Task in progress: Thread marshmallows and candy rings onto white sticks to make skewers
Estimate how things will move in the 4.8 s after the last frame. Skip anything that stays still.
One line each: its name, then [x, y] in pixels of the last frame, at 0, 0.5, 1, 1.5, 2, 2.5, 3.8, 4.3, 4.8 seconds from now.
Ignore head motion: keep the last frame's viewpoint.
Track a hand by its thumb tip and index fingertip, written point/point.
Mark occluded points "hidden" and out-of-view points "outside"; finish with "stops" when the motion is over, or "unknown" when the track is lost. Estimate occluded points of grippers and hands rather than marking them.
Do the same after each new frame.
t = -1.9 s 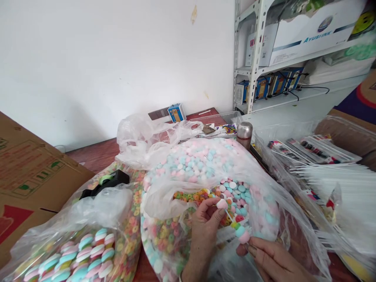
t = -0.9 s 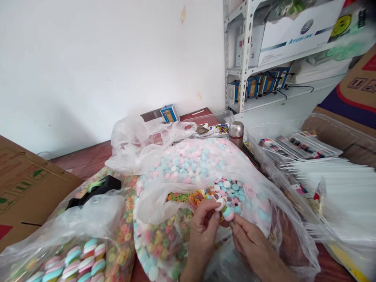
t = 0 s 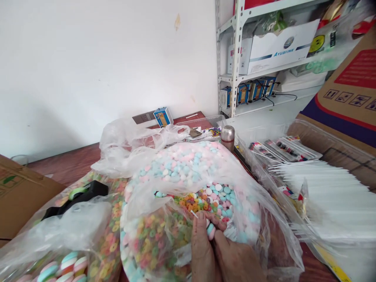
marshmallow and candy ring skewer: [209, 227] [227, 202] [228, 208] [227, 208] [232, 214] [232, 215] [222, 218] [213, 219] [213, 181]
left hand: [203, 212]/[213, 225] [207, 198]/[212, 202] [210, 198]/[214, 199] [209, 201]/[213, 203] [212, 208]/[215, 209] [211, 201]/[211, 205] [213, 200]/[219, 203] [203, 202]/[214, 210] [213, 190]/[217, 191]
right hand: [214, 247]/[210, 244] [245, 215]/[236, 216] [241, 219]/[236, 224] [238, 218]/[234, 225] [244, 227]/[238, 232] [244, 232]/[237, 236] [233, 235]/[228, 244] [219, 227]/[210, 222] [221, 188]/[215, 186]

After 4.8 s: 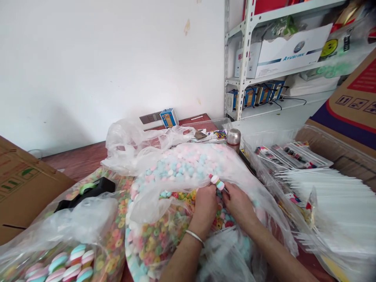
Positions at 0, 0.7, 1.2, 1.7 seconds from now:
marshmallow and candy ring skewer: [218, 183] [222, 189] [221, 194] [226, 203]
left hand: [218, 193]/[221, 193] [222, 197]/[218, 200] [217, 198]/[220, 200] [217, 201]/[216, 198]
right hand: [226, 191]/[220, 189] [224, 201]/[228, 202] [223, 206]/[223, 203] [231, 218]/[227, 219]

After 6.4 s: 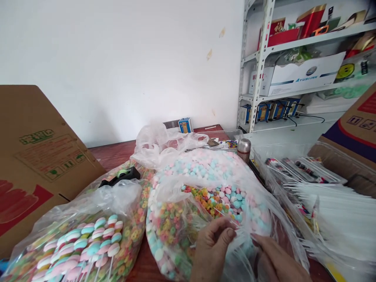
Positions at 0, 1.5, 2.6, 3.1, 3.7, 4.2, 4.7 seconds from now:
bunch of white sticks: [238, 233] [217, 220] [227, 224] stops
white stick skewer with orange rings: hidden [253, 189] [247, 200] [239, 201] [235, 211] [232, 212] [232, 216]
blue marshmallow: hidden hidden [236, 204] [233, 202] [222, 195] [223, 196] [226, 202]
left hand: [232, 230]/[232, 221] [228, 236]/[237, 226] [236, 198]/[236, 199] [233, 198]/[237, 195] [226, 196]/[223, 192] [226, 198]/[223, 193] [228, 204]/[227, 199]
right hand: [260, 246]/[248, 233] [249, 200]/[238, 203] [239, 206]/[238, 205] [237, 208]/[231, 203] [242, 225]/[231, 216] [237, 223]/[232, 233] [234, 219]/[229, 233]

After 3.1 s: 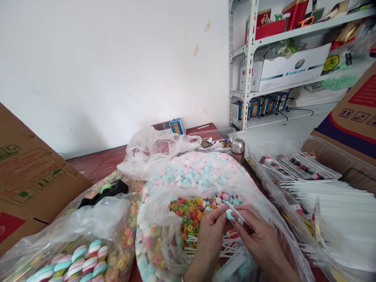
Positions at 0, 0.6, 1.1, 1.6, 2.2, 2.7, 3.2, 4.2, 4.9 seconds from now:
white stick skewer with orange rings: [237, 213] [234, 222] [230, 227] [231, 231] [218, 214] [208, 208] [210, 213] [212, 218] [226, 199]
blue marshmallow: [230, 215] [218, 208] [219, 208] [223, 214] [216, 213] [207, 207] [210, 212] [211, 216] [226, 199]
left hand: [231, 212]/[234, 207] [223, 209]/[219, 203] [223, 212]/[220, 205] [226, 217]/[224, 210] [192, 213]/[196, 203] [190, 208]/[192, 206] [197, 205]/[197, 203] [205, 210]/[207, 209] [217, 207]/[215, 194]
right hand: [236, 221]/[229, 216] [242, 240]/[230, 228] [236, 240]/[232, 252] [233, 236]/[229, 251] [229, 217]/[226, 222] [221, 211]/[216, 214] [218, 217]/[217, 222] [220, 227]/[215, 229] [231, 208]/[226, 210]

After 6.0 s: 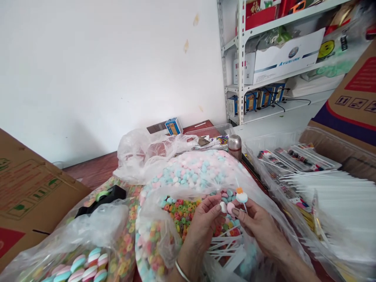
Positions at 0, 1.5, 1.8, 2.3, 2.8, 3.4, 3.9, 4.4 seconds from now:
white stick skewer with orange rings: [242, 198] [226, 226] [223, 222] [224, 204] [230, 222] [228, 222] [229, 219] [230, 219]
blue marshmallow: [242, 198] [227, 229] [225, 223] [227, 207] [235, 226] stops
pink marshmallow: [231, 208] [214, 206] [214, 208] [218, 199] [223, 218] [221, 217] [222, 214] [223, 214]
left hand: [222, 204]/[223, 200] [216, 211]/[216, 202] [214, 213]/[215, 206] [197, 211]/[195, 194] [212, 213]/[217, 214] [210, 213]/[213, 211] [210, 214]/[215, 211] [213, 211]/[214, 211]
right hand: [232, 206]/[229, 201] [224, 233]/[227, 250] [222, 227]/[226, 244] [235, 215]/[233, 221] [247, 232]/[246, 238] [241, 232]/[242, 240] [241, 228]/[242, 240] [243, 230]/[242, 239]

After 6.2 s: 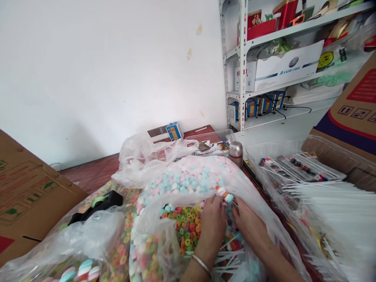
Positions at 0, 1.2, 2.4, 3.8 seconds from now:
white stick skewer with orange rings: hidden [229, 204] [246, 203] [229, 227]
blue marshmallow: hidden [231, 210] [249, 209] [234, 233]
left hand: [225, 206]/[228, 206] [232, 226]/[227, 218] [227, 207]/[232, 204] [217, 230]/[214, 221]

